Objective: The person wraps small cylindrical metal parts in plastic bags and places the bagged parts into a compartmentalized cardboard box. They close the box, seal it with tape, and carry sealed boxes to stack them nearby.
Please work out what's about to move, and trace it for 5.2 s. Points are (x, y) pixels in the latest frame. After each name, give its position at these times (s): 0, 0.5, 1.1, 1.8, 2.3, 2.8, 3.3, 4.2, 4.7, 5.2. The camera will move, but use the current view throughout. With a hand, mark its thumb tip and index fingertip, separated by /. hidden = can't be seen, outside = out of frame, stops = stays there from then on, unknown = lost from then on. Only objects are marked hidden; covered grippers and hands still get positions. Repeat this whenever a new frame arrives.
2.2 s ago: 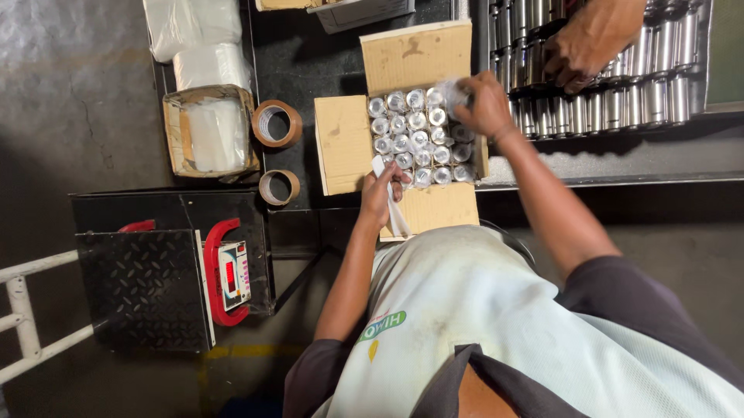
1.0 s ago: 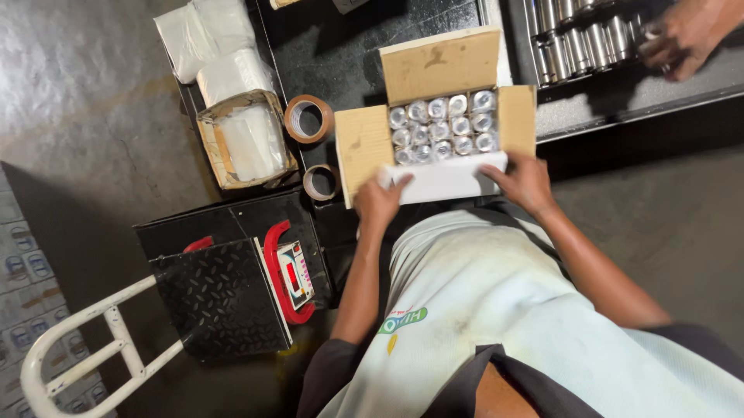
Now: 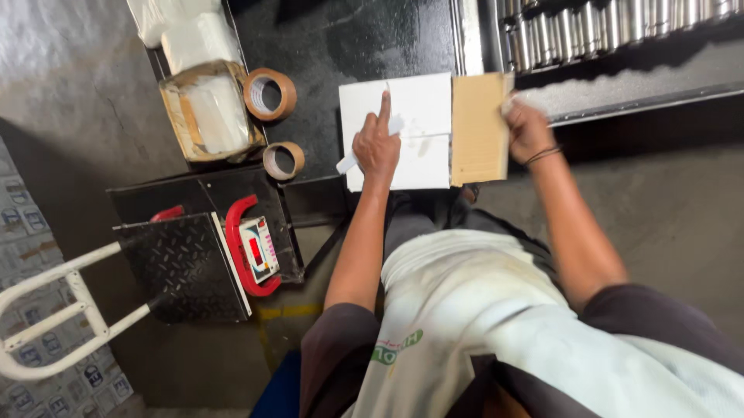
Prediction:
thin roll of brown tape: (282, 161) (282, 161) (403, 112) (413, 123) (396, 122) (398, 151) (399, 172) (401, 202) (352, 217) (342, 267)
small bundle of clear plastic bags: (353, 159) (384, 173) (433, 145) (374, 167) (371, 172) (408, 209) (384, 218) (358, 218) (328, 285) (371, 312)
left hand: (384, 131)/(383, 90) (427, 137)/(414, 107) (434, 144)/(415, 122) (441, 144)/(412, 120) (436, 133)/(405, 137) (429, 177)/(426, 164) (414, 181)/(402, 181) (372, 207)/(370, 205) (334, 269)/(338, 270) (369, 297)/(376, 299)
right hand: (466, 128)/(493, 101) (384, 123)/(391, 104) (422, 115)/(421, 109) (407, 84)/(408, 71) (390, 90)/(402, 63) (351, 99)/(374, 69) (351, 95)/(370, 75) (398, 176)/(398, 178) (370, 215)/(371, 204) (366, 251)/(363, 239)

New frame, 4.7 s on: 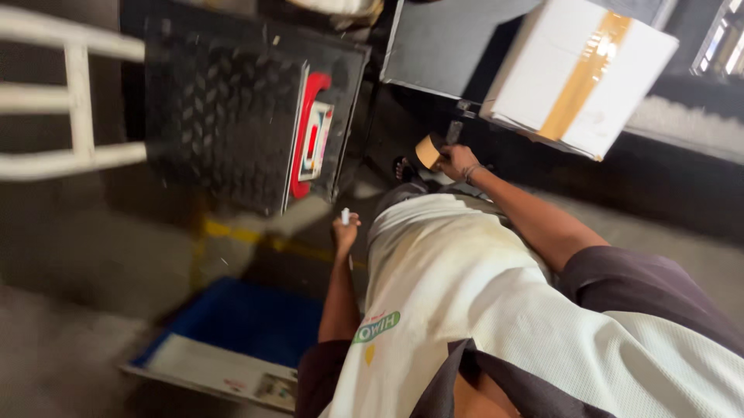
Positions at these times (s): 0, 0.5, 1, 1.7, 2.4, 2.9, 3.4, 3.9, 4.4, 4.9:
white cardboard box full of metal parts: (579, 79) (579, 79) (579, 79) (563, 89) (324, 114) (261, 92) (251, 118) (304, 110) (478, 270) (630, 337)
thin roll of brown tape: (430, 152) (405, 192) hidden hidden hidden hidden hidden hidden hidden hidden
small bundle of clear plastic bags: (345, 217) (373, 262) (354, 258) (474, 164) (321, 199) (327, 213) (224, 207) (386, 250) (520, 285) (683, 299)
left hand: (360, 202)/(361, 205) (379, 245)/(381, 251) (364, 244)/(366, 250) (486, 95)/(484, 99) (332, 183)/(323, 179) (301, 202)/(301, 199) (206, 191)/(203, 178) (291, 171)/(284, 168) (500, 275)/(493, 266) (649, 315)/(647, 312)
right hand: (430, 161)/(433, 150) (407, 197)/(407, 183) (454, 148)/(455, 138) (626, 41)/(632, 29) (277, 14)/(273, 30) (291, 24)/(292, 22) (198, 14)/(208, 28) (241, 80)/(230, 71) (424, 306)/(430, 310) (620, 389)/(626, 384)

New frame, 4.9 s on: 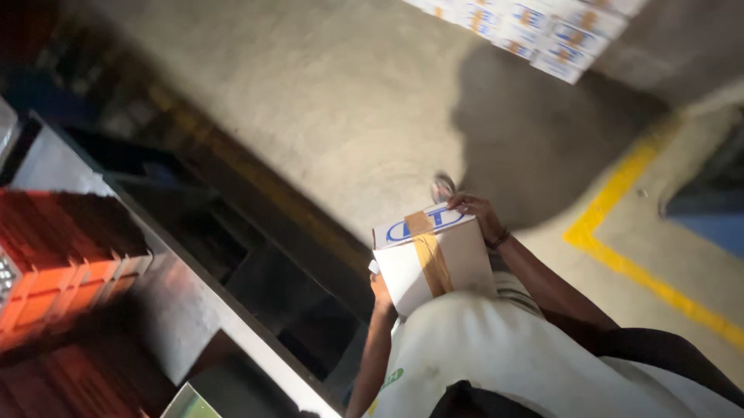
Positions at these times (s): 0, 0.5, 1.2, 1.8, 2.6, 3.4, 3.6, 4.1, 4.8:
white cardboard box full of metal parts: (432, 258) (349, 92) outside outside outside hidden hidden hidden hidden
small bundle of clear plastic bags: (374, 267) (309, 132) outside outside outside (406, 12) outside (485, 137) outside
left hand: (405, 258)/(400, 247) (312, 117)/(320, 113) outside outside outside (390, 21)/(397, 25) (434, 4)/(437, 4) (464, 95)/(463, 86) outside
right hand: (458, 206)/(448, 205) (361, 33)/(352, 37) outside outside outside (296, 38)/(296, 40) (324, 93)/(323, 98) (399, 195)/(398, 202) outside

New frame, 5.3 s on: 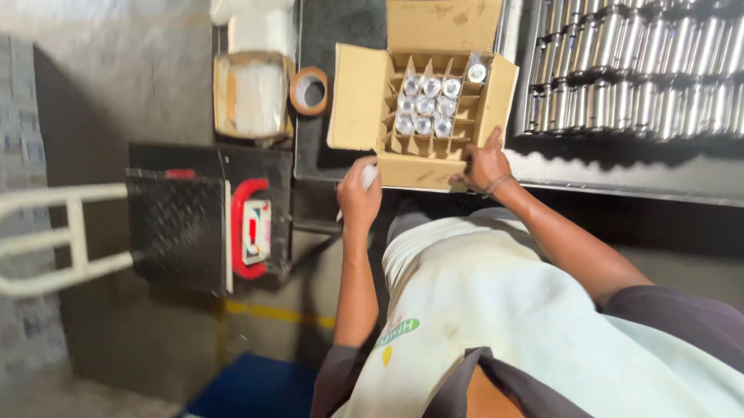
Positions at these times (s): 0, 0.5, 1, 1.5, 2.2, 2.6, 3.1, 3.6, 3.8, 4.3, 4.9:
partly filled cardboard box with dividers: (432, 107) (435, 108) (460, 120) (459, 120) (462, 111) stops
small bundle of clear plastic bags: (365, 179) (357, 148) (382, 162) (378, 126) (460, 161) (463, 149) (445, 124) (456, 133) (464, 137) (474, 162) (407, 182)
cylindrical metal part: hidden hidden hidden hidden hidden hidden hidden (586, 103) (588, 103) (498, 146) (440, 161)
left hand: (377, 171)/(374, 162) (391, 142)/(395, 142) (415, 156)/(419, 149) (408, 121)/(414, 124) (456, 138)/(463, 128) (467, 145)/(464, 147) (437, 129)/(430, 133) (451, 138)/(441, 141) (460, 141)/(451, 143) (481, 149)/(488, 149) (419, 158)/(423, 145)
right hand: (451, 182)/(465, 146) (458, 184)/(473, 160) (486, 194)/(501, 170) (491, 158)/(498, 151) (471, 137)/(476, 138) (474, 157)/(483, 132) (511, 158)/(531, 156) (558, 134)/(606, 114) (572, 122)/(598, 127) (493, 151)/(496, 136) (449, 174)/(461, 134)

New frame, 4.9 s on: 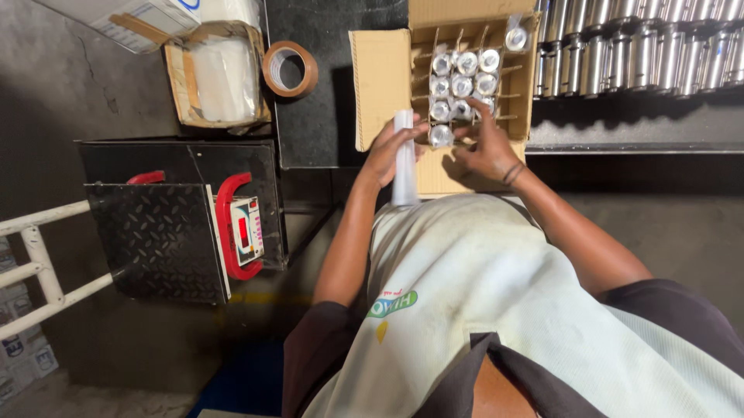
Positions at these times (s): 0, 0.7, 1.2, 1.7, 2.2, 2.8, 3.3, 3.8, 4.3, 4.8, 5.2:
small bundle of clear plastic bags: (403, 160) (468, 146) (457, 103) (435, 127) (384, 164) (453, 135) (457, 112) (458, 103) hidden hidden hidden
cylindrical metal part: hidden hidden (563, 73) (456, 120) (423, 134) hidden hidden (423, 137) stops
cylindrical metal part: hidden hidden hidden hidden hidden hidden hidden (494, 122) (465, 147) (479, 132) (495, 133)
left hand: (415, 134)/(417, 118) (472, 129)/(465, 118) (455, 109)/(442, 115) (417, 106)/(423, 110) (378, 130)/(382, 136) (435, 115)/(435, 119) (442, 123)/(429, 132) (488, 125)/(487, 131) (445, 160)/(439, 166) (457, 165)/(448, 168) (275, 87)/(275, 82)
right hand: (451, 149)/(461, 104) (477, 142)/(481, 105) (555, 90)/(567, 100) (460, 124)/(450, 119) (432, 138)/(421, 114) (470, 122)/(477, 109) (569, 97)/(612, 83) (500, 132)/(503, 120) (465, 155)/(469, 130) (469, 139)/(493, 128) (485, 140)/(511, 139)

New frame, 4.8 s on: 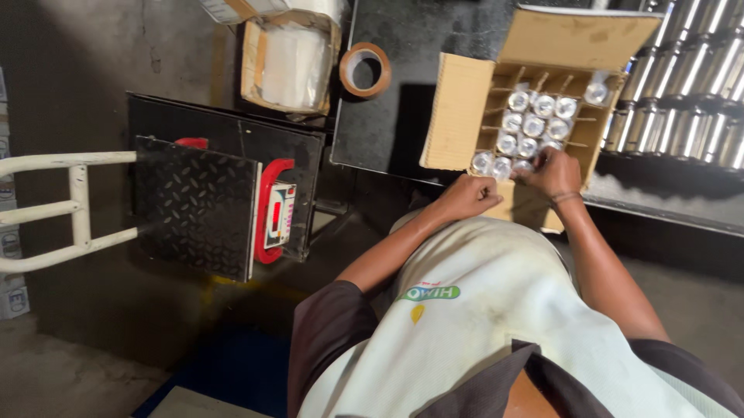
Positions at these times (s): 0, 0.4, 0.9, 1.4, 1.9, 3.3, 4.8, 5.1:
cylindrical metal part: (523, 170) (538, 174) (557, 191) (559, 196) (558, 198) (559, 201) (552, 185) (539, 173)
bunch of clear plastic bags: hidden hidden (309, 71) (309, 71) (309, 71) (310, 71) (301, 54) (303, 44)
left hand: (500, 196)/(489, 197) (339, 84)/(339, 79) (314, 68)/(298, 50) (303, 77)/(299, 69) (313, 71)/(311, 62) (310, 53)/(305, 50) (298, 40)/(293, 51) (298, 38)/(292, 41)
right hand: (512, 174)/(538, 168) (528, 178)/(553, 182) (550, 194)/(570, 199) (555, 200)/(573, 204) (553, 201)/(573, 205) (555, 204)/(574, 205) (547, 188)/(567, 190) (533, 175)/(554, 176)

